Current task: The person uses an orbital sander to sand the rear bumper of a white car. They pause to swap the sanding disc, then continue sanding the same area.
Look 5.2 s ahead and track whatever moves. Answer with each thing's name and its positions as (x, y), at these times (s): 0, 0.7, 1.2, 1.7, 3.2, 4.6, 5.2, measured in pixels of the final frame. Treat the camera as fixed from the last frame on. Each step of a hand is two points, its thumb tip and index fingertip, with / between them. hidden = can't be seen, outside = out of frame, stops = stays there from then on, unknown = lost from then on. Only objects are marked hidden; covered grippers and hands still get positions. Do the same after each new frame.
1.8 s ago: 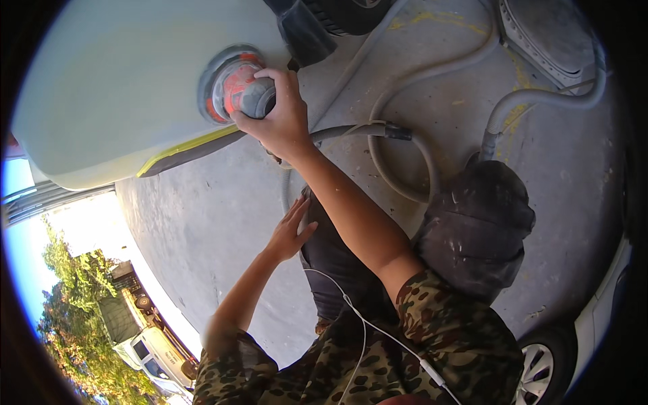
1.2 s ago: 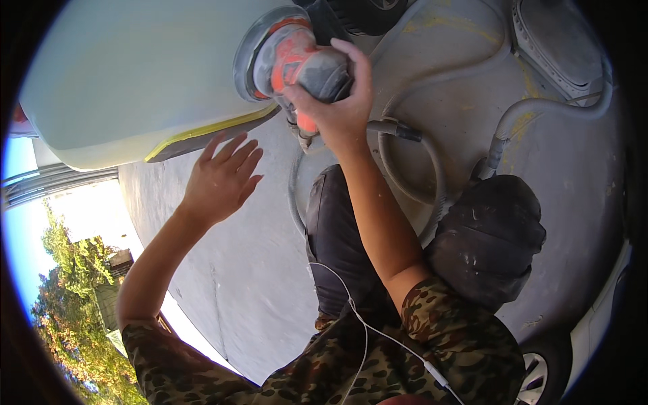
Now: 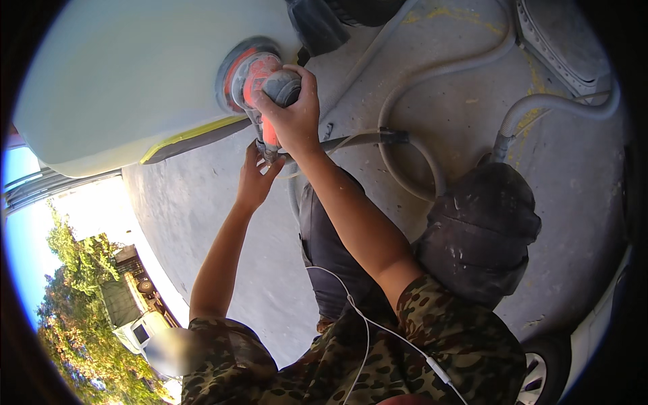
orange and grey orbital sander: (260, 83) (243, 99) (241, 96) (259, 88) (254, 90) (364, 51) (250, 110)
left hand: (282, 161)/(263, 141) (268, 175)/(250, 151) (265, 177)/(248, 152) (268, 176)/(251, 154) (266, 179)/(247, 155) (259, 78)/(268, 35) (276, 192)/(255, 163)
right hand: (255, 95)/(285, 68) (237, 115)/(267, 85) (234, 115)/(264, 82) (253, 99)/(280, 77) (250, 103)/(276, 80) (374, 49)/(397, 40) (248, 128)/(273, 97)

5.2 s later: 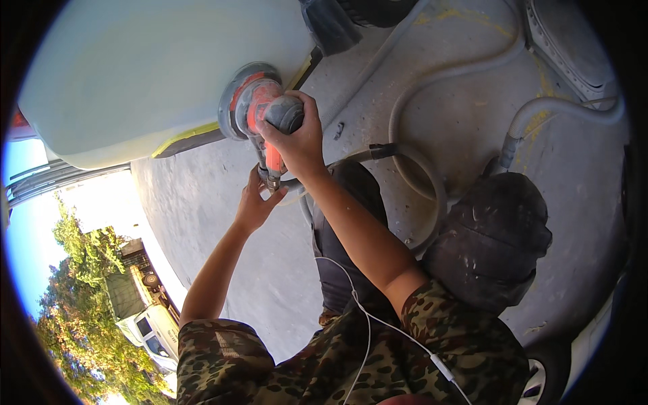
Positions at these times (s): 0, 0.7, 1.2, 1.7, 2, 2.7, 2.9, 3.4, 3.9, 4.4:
orange and grey orbital sander: (262, 107) (268, 65) (259, 61) (246, 55) (276, 73) (246, 44) (273, 53) (183, 22) (181, 24) (225, 20)
left hand: (285, 188)/(265, 160) (279, 160)/(262, 137) (278, 155)/(261, 131) (277, 148)/(259, 127) (282, 158)/(261, 138) (286, 138)/(268, 115) (290, 142)/(268, 122) (281, 110)/(263, 88) (280, 110)/(261, 82) (291, 113)/(267, 85)
right hand: (260, 125)/(285, 95) (261, 79)/(291, 55) (249, 76)/(284, 45) (236, 74)/(273, 37) (269, 81)/(299, 59) (231, 63)/(270, 20) (259, 64)/(294, 36) (163, 54)/outside (146, 60)/outside (193, 36)/outside

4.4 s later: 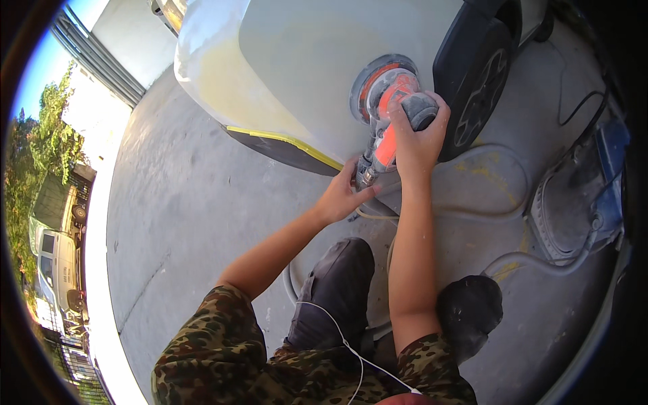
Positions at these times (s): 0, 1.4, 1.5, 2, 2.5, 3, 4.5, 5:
orange and grey orbital sander: (396, 103) (306, 77) (303, 51) (396, 103) (353, 40) (393, 131) (359, 142) (351, 88)
left hand: (379, 189)/(367, 157) (360, 181)/(343, 135) (353, 172)/(339, 126) (264, 29)/outside (297, 88)/(231, 56) (319, 125)/(266, 96) (308, 88)/(250, 49) (287, 108)/(244, 72)
right hand: (392, 103)/(425, 93) (280, 107)/(318, 55) (277, 73)/(320, 24) (393, 105)/(423, 93) (333, 43)/(382, 15) (390, 133)/(418, 124) (346, 156)/(382, 136) (332, 109)/(379, 78)

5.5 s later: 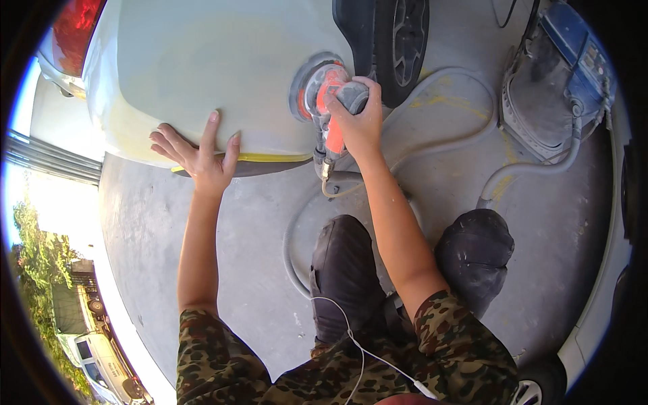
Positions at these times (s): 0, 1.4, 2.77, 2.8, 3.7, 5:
orange and grey orbital sander: (330, 95) (231, 36) (292, 55) (301, 57) (367, 113) (251, 38)
left hand: (232, 134)/(218, 114) (170, 113)/(155, 68) (213, 89)/(190, 35) (223, 85)/(197, 29) (279, 105)/(293, 52) (192, 153)/(177, 110)
right hand: (325, 99)/(352, 80) (227, 63)/(262, 9) (273, 68)/(312, 32) (283, 71)/(321, 38) (362, 123)/(394, 105) (232, 71)/(274, 11)

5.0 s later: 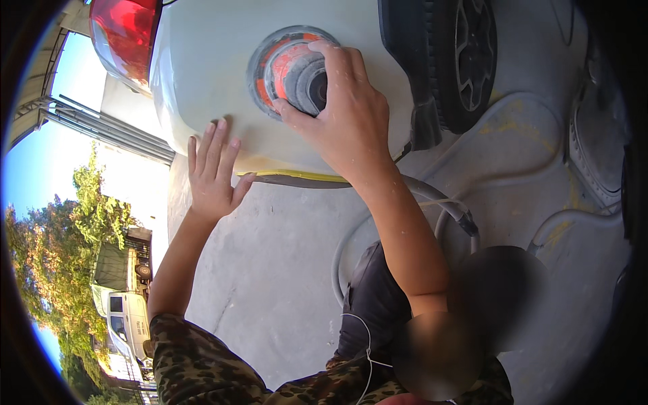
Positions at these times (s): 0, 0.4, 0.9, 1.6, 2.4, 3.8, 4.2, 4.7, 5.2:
orange and grey orbital sander: (299, 76) (340, 83) (363, 103) (384, 127) (362, 104) (440, 147) (438, 151) (407, 145) (387, 146)
left hand: (251, 170)/(238, 134) (249, 155)/(243, 122) (247, 155)/(249, 125) (260, 160)/(267, 136) (296, 194)/(306, 178) (361, 160)/(380, 122) (374, 127)/(387, 86) (339, 218)/(357, 190) (302, 190)/(289, 161)
right hand: (284, 105)/(317, 50) (323, 101)/(360, 58) (353, 114)/(390, 84) (371, 130)/(406, 111) (352, 122)/(391, 92) (441, 149)/(464, 146) (441, 152)/(461, 148) (400, 151)/(429, 137) (378, 153)/(410, 134)

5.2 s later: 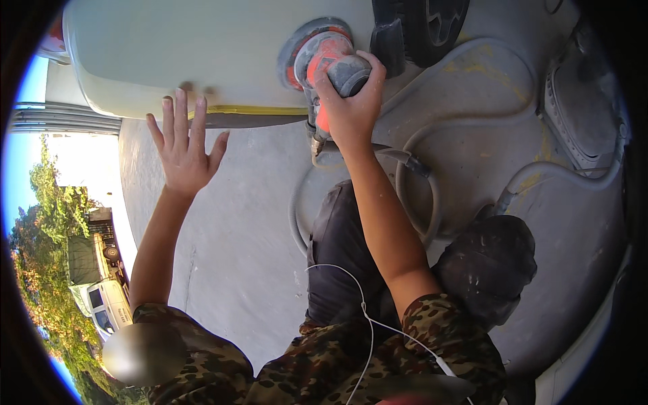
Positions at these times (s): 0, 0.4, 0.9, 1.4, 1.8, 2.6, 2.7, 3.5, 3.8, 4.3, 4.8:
orange and grey orbital sander: (327, 65) (346, 75) (385, 70) (356, 83) (354, 84) (399, 79) (401, 79) (439, 84) (438, 85) (439, 83) (433, 78)
left hand: (224, 130)/(202, 96) (258, 115)/(266, 91) (315, 146)/(329, 121) (332, 219)/(332, 199) (332, 220)/(331, 200) (318, 89)/(229, 100) (325, 92)/(241, 100) (344, 112)/(305, 94) (326, 122)/(348, 98) (349, 122)/(363, 99) (339, 188)/(341, 181)
right hand: (314, 73)/(358, 51) (332, 80)/(375, 59) (381, 67)/(416, 57) (346, 81)/(385, 69) (341, 86)/(384, 73) (403, 74)/(429, 72) (403, 75)/(432, 72) (450, 77)/(466, 76) (452, 81)/(465, 80) (453, 82)/(468, 81) (439, 75)/(462, 70)

